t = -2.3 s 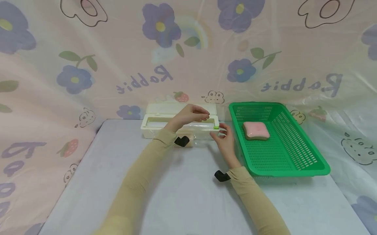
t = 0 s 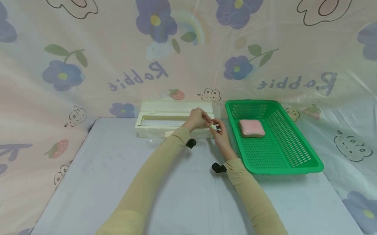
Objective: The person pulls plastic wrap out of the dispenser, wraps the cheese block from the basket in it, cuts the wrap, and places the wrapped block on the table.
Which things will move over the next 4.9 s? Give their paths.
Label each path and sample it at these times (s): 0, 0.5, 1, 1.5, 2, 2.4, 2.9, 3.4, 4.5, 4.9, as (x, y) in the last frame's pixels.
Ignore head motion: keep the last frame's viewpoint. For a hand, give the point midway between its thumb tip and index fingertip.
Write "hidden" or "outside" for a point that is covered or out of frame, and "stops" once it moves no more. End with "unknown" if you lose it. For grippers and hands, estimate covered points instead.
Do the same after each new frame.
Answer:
sheet of clear plastic wrap: (158, 138) (158, 138) (158, 138) (158, 138) (158, 138) (158, 138) (158, 138) (158, 138) (175, 149) (175, 149)
small green cutter slider: (211, 125) (204, 126) (177, 125) (175, 125) (155, 125) (144, 125) (138, 125) stops
left hand: (212, 124) (204, 124) (179, 124) (175, 123) (155, 123) (144, 123) (138, 123) (135, 124) (141, 137) (140, 139)

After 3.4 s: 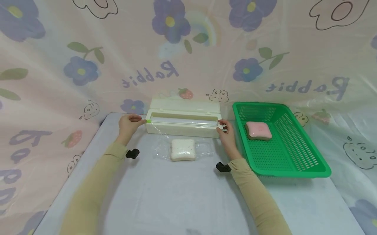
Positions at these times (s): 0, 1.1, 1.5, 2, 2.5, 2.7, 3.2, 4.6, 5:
cream-white cheese block: (183, 149) (183, 149) (183, 149) (183, 149) (183, 149) (183, 149) (186, 158) stops
sheet of clear plastic wrap: (184, 147) (183, 146) (183, 146) (183, 149) (183, 150) (183, 150) (185, 157) (183, 158) (186, 161)
left hand: (145, 120) (150, 133) (149, 136) (150, 146) (160, 159) (158, 158) (159, 151) (165, 163) (173, 162)
right hand: (220, 125) (220, 124) (220, 130) (215, 145) (207, 155) (207, 154) (212, 156) (197, 146) (198, 155)

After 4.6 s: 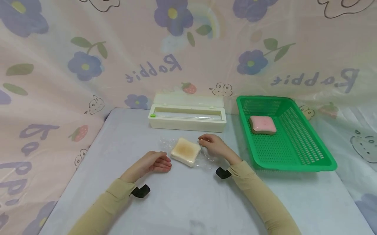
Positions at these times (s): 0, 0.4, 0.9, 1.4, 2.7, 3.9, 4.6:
left hand: (169, 158) (177, 157) (182, 152) (182, 151) (182, 153) (181, 151) (179, 142)
right hand: (200, 142) (202, 150) (208, 160) (192, 175) (188, 154) (199, 140) (206, 160)

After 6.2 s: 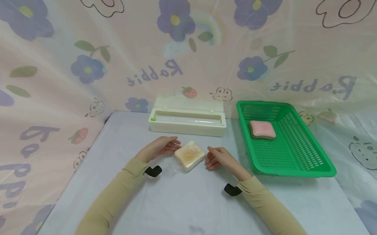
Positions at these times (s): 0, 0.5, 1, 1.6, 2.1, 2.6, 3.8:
left hand: (180, 142) (181, 152) stops
right hand: (209, 154) (206, 145) (206, 154) (194, 176) (190, 180) (190, 161) (194, 150)

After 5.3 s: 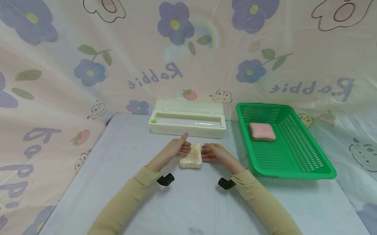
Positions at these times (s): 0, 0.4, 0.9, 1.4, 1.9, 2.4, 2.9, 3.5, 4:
cream-white cheese block: (191, 156) (185, 153) (174, 152) (164, 151) (155, 146) (142, 142) (139, 142) (144, 141) (144, 141)
sheet of clear plastic wrap: (191, 156) (185, 153) (174, 152) (164, 151) (155, 146) (142, 142) (139, 142) (144, 141) (144, 141)
left hand: (190, 140) (185, 144) (173, 149) (161, 146) (149, 144) (135, 141) (133, 140) (131, 137) (146, 124)
right hand: (205, 147) (199, 143) (186, 147) (181, 150) (174, 144) (163, 139) (159, 139) (165, 142) (194, 131)

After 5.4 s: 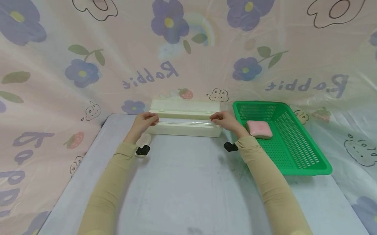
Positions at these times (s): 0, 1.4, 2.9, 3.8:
left hand: (158, 116) (164, 121) (159, 115) (158, 116)

